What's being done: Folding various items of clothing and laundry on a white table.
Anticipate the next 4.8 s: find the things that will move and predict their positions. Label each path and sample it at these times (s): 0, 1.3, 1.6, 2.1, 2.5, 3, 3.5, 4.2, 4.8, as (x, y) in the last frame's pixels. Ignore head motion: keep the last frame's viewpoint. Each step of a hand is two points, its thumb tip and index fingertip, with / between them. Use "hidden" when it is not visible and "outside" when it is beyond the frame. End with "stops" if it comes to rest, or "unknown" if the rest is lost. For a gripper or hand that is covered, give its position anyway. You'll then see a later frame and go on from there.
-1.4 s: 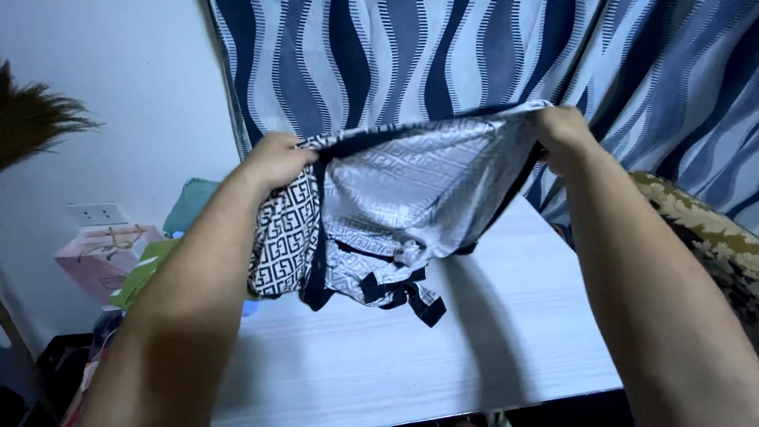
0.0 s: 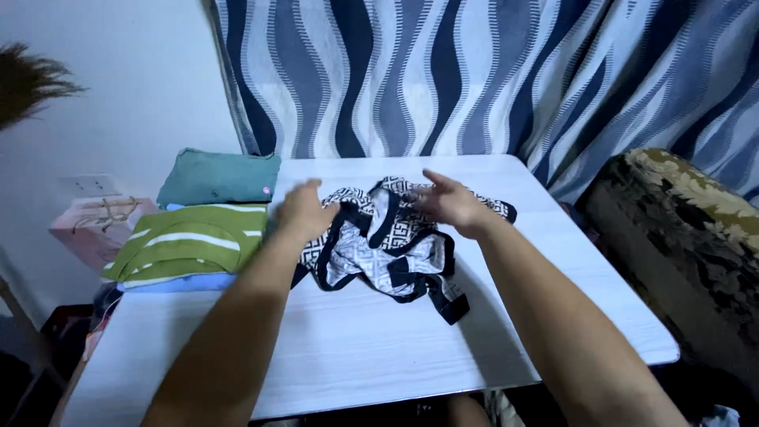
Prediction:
black-and-white patterned cardigan: (389, 237) (385, 226) (380, 222) stops
left hand: (338, 213)/(318, 190) (346, 217)/(341, 210) (344, 220)/(337, 221) (340, 225)/(337, 222) (341, 206)/(335, 208) (347, 208)/(344, 212) (354, 213)/(352, 221) (353, 214)/(350, 216) (360, 218)/(360, 215)
right hand: (428, 200)/(424, 170) (376, 232)/(377, 230) (359, 237)/(368, 235) (349, 252)/(354, 244) (358, 224)/(363, 223) (360, 212)/(360, 207) (364, 215)/(365, 205) stops

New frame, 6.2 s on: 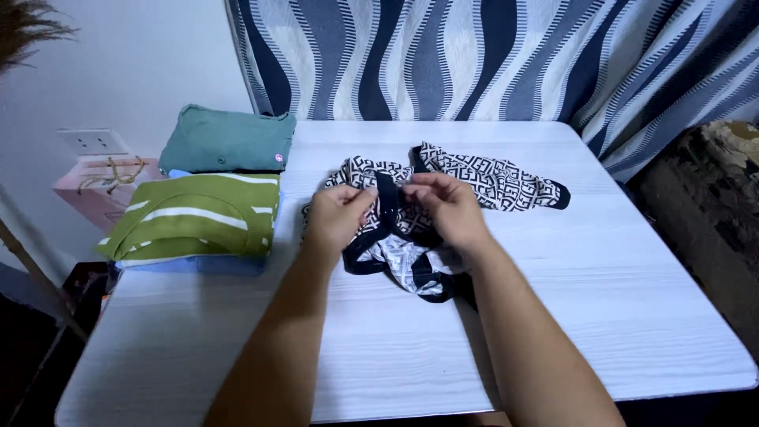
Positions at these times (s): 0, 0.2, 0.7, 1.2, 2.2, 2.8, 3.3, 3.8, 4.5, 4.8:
black-and-white patterned cardigan: (410, 210) (410, 207) (409, 210) (407, 212) (409, 211) (409, 212) (407, 212) (407, 210) (412, 200) (414, 175)
left hand: (370, 191)/(370, 201) (381, 253)/(364, 246) (373, 202)/(373, 212) (394, 210)/(395, 218) (381, 199)/(372, 195) (382, 201)/(378, 197) (387, 205)/(377, 197) (372, 193)/(364, 203) (342, 184)/(337, 181) (337, 118)/(326, 107)
right hand: (418, 191)/(409, 181) (415, 232)/(414, 227) (418, 253)/(412, 236) (412, 213)/(421, 213) (395, 205)/(391, 202) (397, 205)/(395, 199) (395, 201)/(392, 204) (405, 196)/(395, 194) (454, 183)/(462, 177) (503, 157)/(511, 141)

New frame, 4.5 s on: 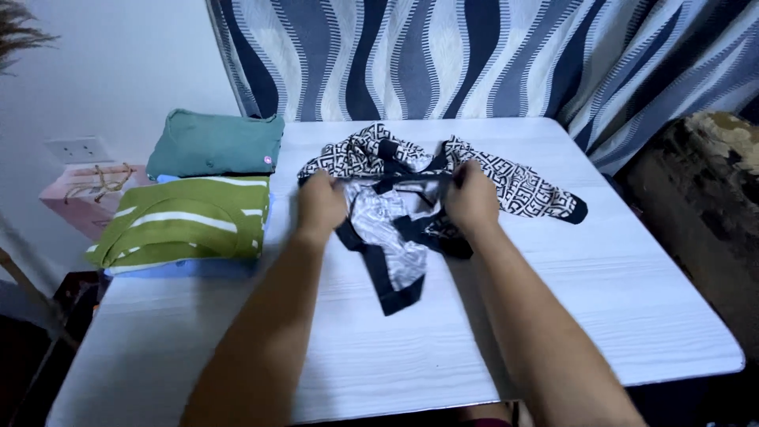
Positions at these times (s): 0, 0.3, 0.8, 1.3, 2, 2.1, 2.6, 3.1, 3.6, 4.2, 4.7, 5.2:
black-and-white patterned cardigan: (409, 199) (411, 174) (416, 200) stops
left hand: (340, 183)/(335, 181) (335, 118)/(323, 107) (351, 269)/(352, 245) (364, 234)/(363, 231) (370, 219)/(366, 230) (374, 227)/(370, 219) (370, 222)/(365, 209) (373, 229)/(374, 220) (372, 222)/(369, 218) (372, 212)/(369, 204) (377, 221)/(372, 206) (377, 214)/(377, 209)
right hand: (451, 181)/(458, 176) (498, 156)/(506, 140) (443, 252)/(453, 238) (419, 254)/(420, 242) (417, 251)/(421, 239) (415, 249)/(419, 239) (399, 223)/(399, 224) (403, 250)/(403, 244) (402, 243)/(402, 238) (395, 233)/(391, 228) (395, 216)/(394, 215) (385, 222)/(387, 216)

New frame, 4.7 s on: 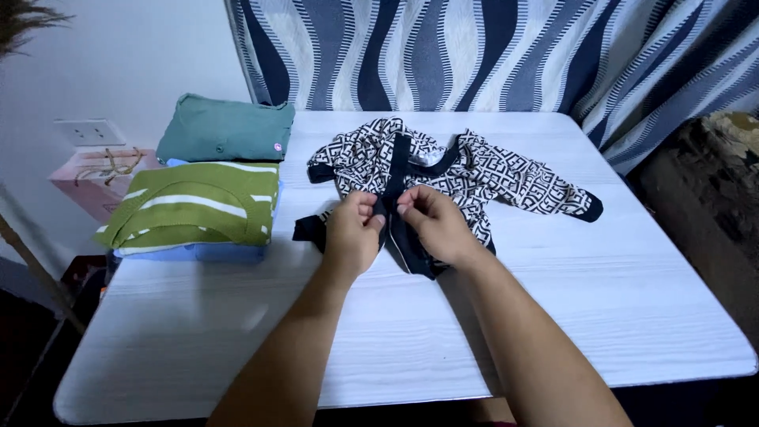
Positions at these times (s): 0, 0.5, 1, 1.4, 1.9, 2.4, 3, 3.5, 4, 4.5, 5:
black-and-white patterned cardigan: (417, 192) (417, 192) (419, 191) (419, 193) (417, 193) (417, 194) (427, 183) (422, 206) (421, 208) (426, 204) (423, 189)
left hand: (381, 216)/(376, 200) (381, 209)/(380, 203) (381, 216)/(375, 205) (381, 213)/(378, 204) (385, 215)/(375, 204) (374, 203)/(368, 213) (356, 207)/(346, 195) (350, 288)/(359, 270) (382, 266)/(375, 272) (422, 226)/(390, 195) (341, 162)/(348, 121)
right hand: (399, 211)/(398, 210) (389, 217)/(391, 211) (392, 215)/(392, 215) (395, 215)/(394, 214) (393, 212)/(391, 215) (410, 204)/(407, 199) (429, 217)/(436, 210) (429, 285)/(429, 281) (398, 269)/(404, 265) (453, 188)/(468, 146) (514, 129)/(528, 134)

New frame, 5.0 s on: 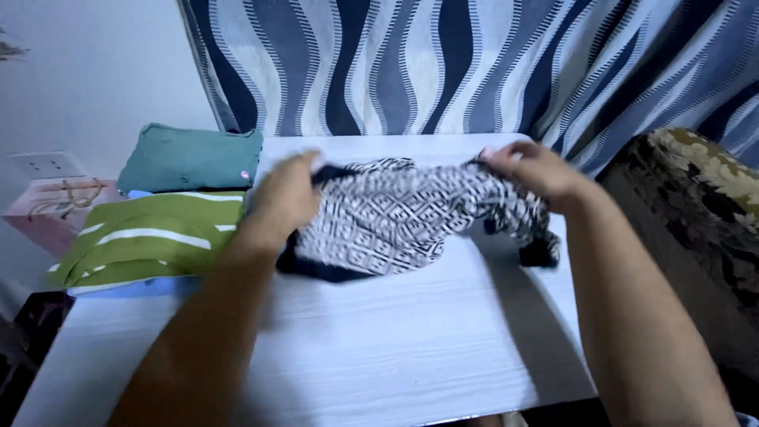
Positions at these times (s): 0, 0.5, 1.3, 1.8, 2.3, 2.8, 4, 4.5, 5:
black-and-white patterned cardigan: (397, 216) (407, 217) (427, 193) (448, 183) (444, 224) (418, 212) (411, 221) (415, 214) (420, 219)
left hand: (313, 192)/(318, 150) (374, 265)/(375, 256) (234, 120)/(254, 116) (259, 117)/(265, 92) (233, 148)/(262, 137) (297, 155)/(265, 108) (347, 234)/(311, 237) (288, 188)/(299, 198) (299, 171)/(288, 154)
right hand: (483, 156)/(498, 158) (508, 238)/(499, 215) (621, 164)/(601, 118) (650, 112)/(650, 117) (688, 206)/(645, 144) (579, 118)/(619, 76) (441, 238)/(482, 245) (555, 167)/(537, 177) (569, 183)/(556, 178)

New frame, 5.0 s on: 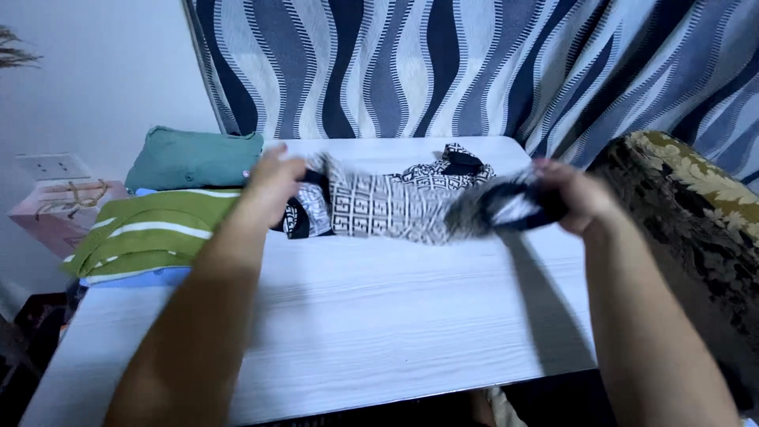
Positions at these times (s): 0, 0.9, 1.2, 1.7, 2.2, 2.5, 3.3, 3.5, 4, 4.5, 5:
black-and-white patterned cardigan: (409, 205) (418, 173) (409, 213) (411, 212) (397, 214) (404, 215) (374, 186) (379, 182) (403, 178) (395, 145) (426, 151)
left hand: (301, 161)/(290, 148) (283, 123)/(271, 117) (287, 194)/(293, 178) (309, 237)/(316, 224) (288, 206)/(287, 197) (311, 204)/(297, 203) (222, 111)/(221, 86) (218, 109)/(214, 92) (244, 103)/(240, 105) (225, 21)/(230, 37) (271, 150)/(274, 137)
right hand: (539, 173)/(529, 169) (585, 115)/(581, 105) (544, 173)/(541, 170) (498, 242)/(507, 214) (501, 236)/(515, 210) (513, 245)/(518, 212) (590, 194)/(593, 159) (621, 146)/(620, 142) (673, 92)/(629, 93) (556, 87)/(545, 83) (635, 158)/(612, 139)

